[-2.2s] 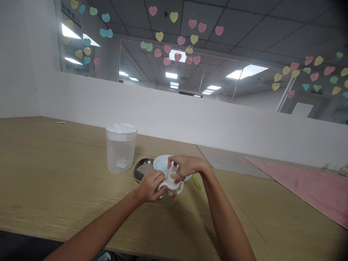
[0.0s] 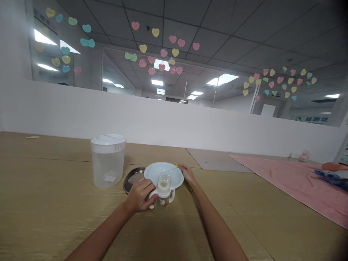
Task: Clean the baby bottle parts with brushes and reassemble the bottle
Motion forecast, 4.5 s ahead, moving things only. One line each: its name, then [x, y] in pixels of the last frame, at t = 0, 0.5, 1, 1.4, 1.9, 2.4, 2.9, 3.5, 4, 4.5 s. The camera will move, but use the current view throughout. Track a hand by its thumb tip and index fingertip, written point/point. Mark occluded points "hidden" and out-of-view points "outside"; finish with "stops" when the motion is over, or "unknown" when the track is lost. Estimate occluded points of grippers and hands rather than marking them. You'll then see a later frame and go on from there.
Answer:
right hand: [180, 167]/[177, 166] [180, 169]/[178, 170] [193, 161]/[189, 160] [189, 158]/[185, 170] [188, 160]/[187, 170] [188, 159]/[189, 170] [187, 158]/[189, 169] [186, 160]/[188, 170] stops

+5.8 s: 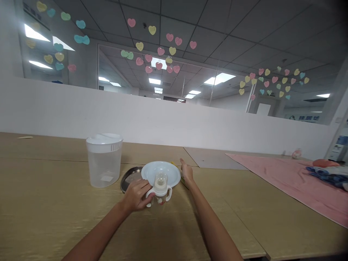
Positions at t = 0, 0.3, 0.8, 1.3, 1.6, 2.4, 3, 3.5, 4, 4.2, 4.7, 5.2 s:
right hand: [181, 159]/[183, 169] [180, 159]/[183, 169] [181, 159]/[184, 169] [181, 160]/[183, 170] [180, 160]/[182, 169] [182, 166]/[179, 168] [189, 160]/[189, 159] [188, 160]/[190, 160] [188, 160]/[190, 160] stops

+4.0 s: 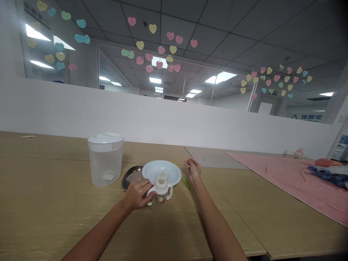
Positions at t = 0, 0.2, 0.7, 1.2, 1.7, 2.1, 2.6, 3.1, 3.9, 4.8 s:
right hand: [188, 159]/[190, 159] [189, 158]/[190, 159] [190, 158]/[190, 158] [190, 157]/[192, 157] [190, 157]/[192, 157] [190, 157]/[192, 157] [190, 157]/[190, 156] [188, 157]/[187, 155] [188, 163]/[186, 161] [188, 169]/[186, 166]

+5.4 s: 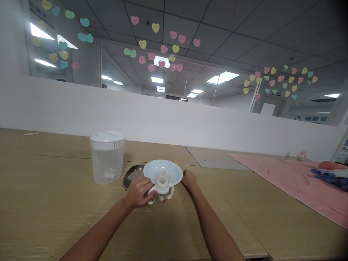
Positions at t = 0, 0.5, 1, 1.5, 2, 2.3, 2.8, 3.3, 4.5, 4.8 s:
clear baby bottle with white handles: [162, 196] [160, 196] [159, 196] [161, 195] [159, 196] [160, 196] [161, 195] [154, 196] [160, 196] [160, 195]
white collar with nipple and weighted straw: [163, 184] [160, 184] [159, 183] [161, 182] [159, 184] [160, 181] [161, 181] hidden [161, 181] [163, 176]
left hand: [155, 190]/[151, 192] [151, 188]/[152, 189] [149, 187]/[152, 186] [149, 187]/[152, 186] [149, 186]/[153, 182] stops
right hand: [180, 176]/[183, 176] [174, 163]/[172, 161] [157, 173]/[159, 169] [169, 169]/[166, 167] [161, 174]/[164, 180] [153, 181]/[163, 178] unknown

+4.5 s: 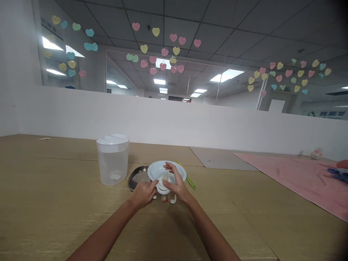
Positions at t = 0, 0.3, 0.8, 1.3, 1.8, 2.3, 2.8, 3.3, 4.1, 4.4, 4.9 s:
white collar with nipple and weighted straw: [164, 182] [166, 177] [179, 168] [165, 179] [172, 171] [183, 165] [186, 164] [186, 164] [184, 166] [184, 164] [184, 162]
right hand: [166, 180]/[167, 164] [166, 177]/[166, 165] [174, 166]/[179, 160] [159, 191]/[163, 168] [170, 169]/[172, 163] [183, 161]/[181, 162] [185, 161]/[184, 163] [187, 161]/[186, 163] [183, 162]/[183, 165] [183, 163]/[185, 164] [183, 166]/[187, 165]

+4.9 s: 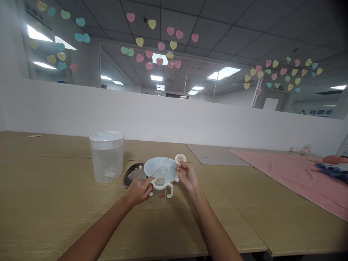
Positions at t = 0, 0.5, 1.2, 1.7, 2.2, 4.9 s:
white collar with nipple and weighted straw: [181, 159] [182, 158] [180, 160] [178, 161] [177, 160] [159, 186]
right hand: [179, 162]/[183, 162] [179, 160]/[182, 160] [179, 160]/[180, 161] [177, 159]/[176, 162] [176, 159]/[177, 159] [155, 189]/[151, 185]

